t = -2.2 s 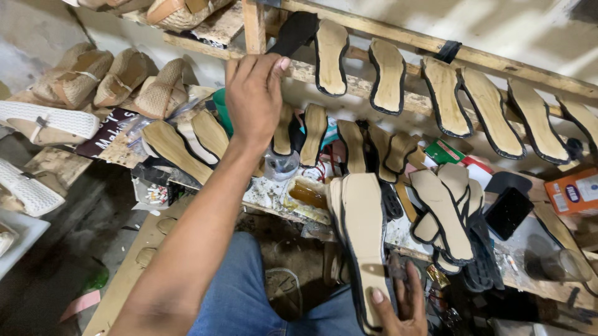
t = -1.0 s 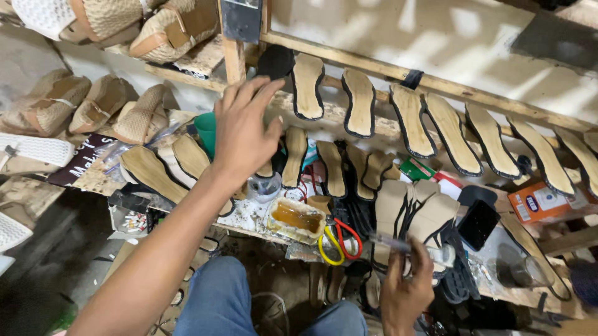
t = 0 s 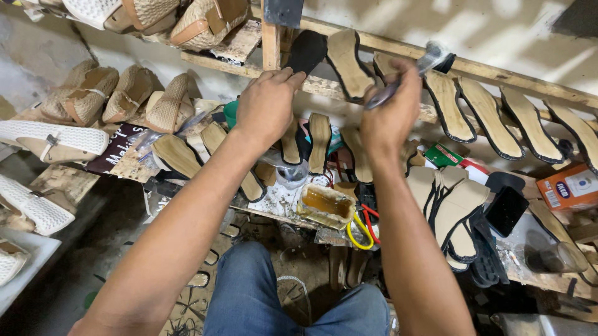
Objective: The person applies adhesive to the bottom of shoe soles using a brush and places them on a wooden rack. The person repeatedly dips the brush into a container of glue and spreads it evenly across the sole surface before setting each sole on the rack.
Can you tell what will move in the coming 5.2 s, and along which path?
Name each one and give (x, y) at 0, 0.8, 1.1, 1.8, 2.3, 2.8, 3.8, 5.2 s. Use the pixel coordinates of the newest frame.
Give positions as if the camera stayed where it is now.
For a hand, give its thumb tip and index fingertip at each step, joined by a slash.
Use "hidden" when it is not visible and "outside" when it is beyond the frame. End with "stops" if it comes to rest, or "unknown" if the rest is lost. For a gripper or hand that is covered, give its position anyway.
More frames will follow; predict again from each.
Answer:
black and tan insole: (305, 54) (308, 30) (302, 55) (300, 54) (301, 53) stops
black and tan insole: (349, 64) (445, 53) (398, 45) (344, 45) (340, 60) (340, 61) (345, 65) (345, 65)
black and tan insole: (385, 69) (385, 69) (385, 69) (385, 69) (385, 69) (385, 69) (385, 69) (403, 84)
glue brush with gray handle: (407, 75) (539, 87) (483, 70) (355, 69) (354, 71) (361, 68) (535, 138) (341, 211)
left hand: (286, 96)/(300, 73) (273, 85)/(287, 48) (296, 105)/(309, 77) (309, 89)/(305, 78) (305, 89)/(307, 71) (310, 96)/(308, 71) (401, 135)/(415, 120) (396, 119)/(413, 102)
right hand: (375, 87)/(391, 65) (505, 96)/(526, 62) (458, 79)/(462, 53) (367, 99)/(343, 67) (355, 106)/(339, 63) (342, 100)/(343, 52) (496, 127)/(514, 112) (467, 146)/(449, 142)

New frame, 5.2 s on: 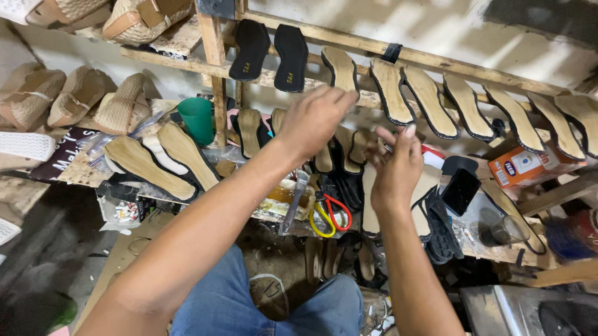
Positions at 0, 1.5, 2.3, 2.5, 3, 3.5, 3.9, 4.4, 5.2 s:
black and tan insole: (343, 74) (331, 73) stops
black and tan insole: (392, 91) (396, 60) (377, 81) stops
black and tan insole: (429, 103) (429, 103) (429, 103) (429, 103) (470, 63) (437, 83) (418, 90) stops
left hand: (341, 109)/(355, 91) (333, 108)/(319, 100) (331, 107)/(323, 99) (332, 115)/(325, 106) (356, 133)/(353, 126) (363, 141)/(361, 136) (367, 147)/(367, 141) (365, 144)/(369, 128) (348, 155)/(355, 148)
right hand: (410, 132)/(396, 130) (413, 101)/(421, 104) (399, 121)/(402, 121) (453, 132)/(428, 136) (453, 115)/(462, 101) (438, 125)/(446, 106) (429, 136)/(439, 108) (493, 125)/(484, 127) (532, 141)/(521, 148)

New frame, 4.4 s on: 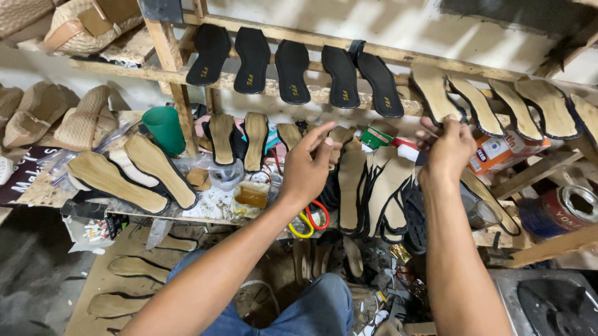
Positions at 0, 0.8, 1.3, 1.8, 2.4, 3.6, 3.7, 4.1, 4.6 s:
black and tan insole: (477, 105) (477, 104) (520, 71) (472, 99) (475, 103) stops
left hand: (330, 141)/(334, 125) (316, 153)/(322, 146) (294, 173)/(303, 166) (281, 178)/(289, 170) (275, 181)/(283, 175) (276, 190)/(283, 183) (277, 190)/(283, 184) (277, 192)/(283, 188) (276, 195)/(281, 189)
right hand: (453, 113)/(445, 115) (491, 126)/(483, 133) (524, 123)/(528, 118) (496, 139)/(494, 123) (536, 136)/(529, 138) (534, 157)/(546, 125) (537, 158)/(549, 128) (535, 147)/(548, 120) (551, 135)/(580, 109)

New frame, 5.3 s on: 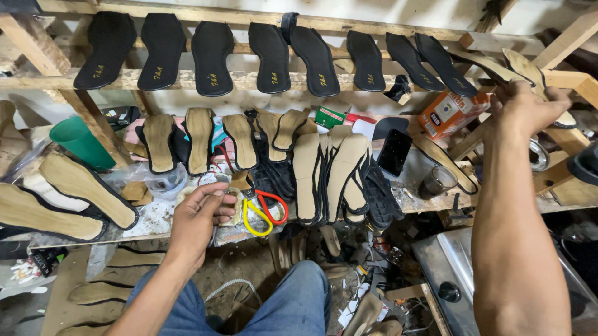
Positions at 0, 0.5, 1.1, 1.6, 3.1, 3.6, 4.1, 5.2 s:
black and tan insole: (491, 68) (502, 61) (512, 51) (524, 35) (517, 64) (460, 60) (468, 67) (468, 67)
black and tan insole: (533, 77) (546, 95) (573, 109) hidden (436, 167) (436, 167) (438, 166) (290, 228)
left hand: (219, 194)/(226, 188) (217, 196)/(225, 189) (226, 195)/(233, 188) (232, 195)/(239, 181) (226, 263)/(243, 248) (181, 277)/(194, 267) (182, 273)/(195, 262) (275, 225)/(271, 188)
right hand: (517, 83)/(543, 83) (516, 84)/(541, 72) (521, 84)/(554, 64) (528, 82)/(566, 53) (534, 116)/(561, 82) (486, 99)/(489, 71) (421, 178)/(444, 180) (321, 248)/(311, 230)

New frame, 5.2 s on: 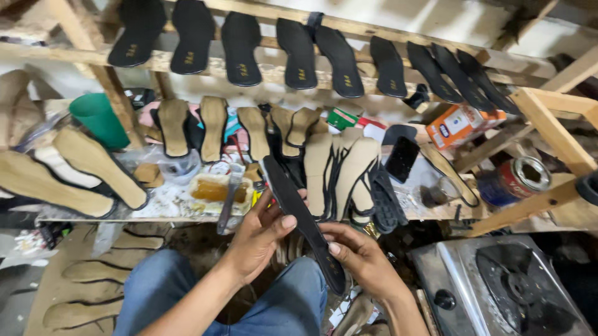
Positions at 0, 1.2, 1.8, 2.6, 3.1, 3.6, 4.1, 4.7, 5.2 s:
black and tan insole: (461, 77) (461, 77) (461, 77) (461, 77) (455, 73) (458, 71) (445, 67) stops
black and tan insole: (484, 81) (484, 81) (484, 81) (475, 70) (472, 65) (481, 65) (478, 68) hidden hidden
black and tan insole: (303, 222) (524, 79) (529, 80) (552, 98) (552, 98) (552, 98) (552, 98) hidden hidden
left hand: (291, 218)/(287, 182) (91, 244)/(97, 232) (136, 266)/(151, 248) (121, 265)/(140, 253) (119, 266)/(138, 260) (118, 264)/(138, 265) (105, 249)/(139, 247) (56, 281)/(90, 262) (88, 266)/(118, 250)
right hand: (330, 245)/(320, 227) (527, 89)/(554, 74) (537, 92)/(548, 85) (475, 84)/(498, 80) (485, 98)/(473, 70) (487, 96)/(474, 68) (488, 95)/(483, 69) (437, 53)/(443, 40) (399, 81)/(400, 56)

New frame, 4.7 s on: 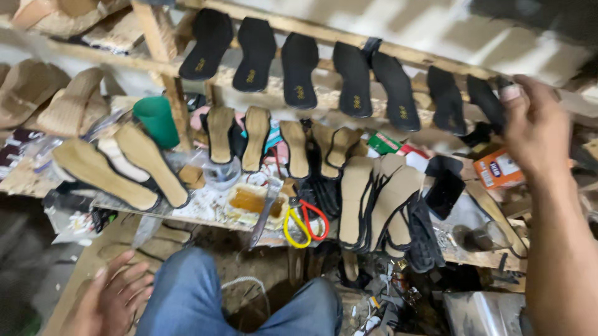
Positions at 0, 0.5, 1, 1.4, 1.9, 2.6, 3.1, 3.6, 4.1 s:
stack of beige, black-edged insoles: (360, 202) (360, 202) (360, 202) (360, 202) (360, 200) (388, 215) (307, 239) (220, 254) (173, 253)
left hand: (99, 268)/(129, 254) (130, 261)/(157, 249) (220, 276)/(234, 261) (260, 296)/(273, 287) (266, 300)/(278, 293) (330, 266)/(334, 250) (300, 263)/(299, 236) (197, 274)/(219, 247) (170, 261)/(204, 227)
right hand: (507, 96)/(514, 82) (463, 121)/(467, 96) (324, 223)/(312, 203) (357, 230)/(388, 217) (340, 228)/(375, 220) (387, 243)/(386, 231) (298, 313)/(328, 258) outside/(243, 267) (236, 299)/(231, 270)

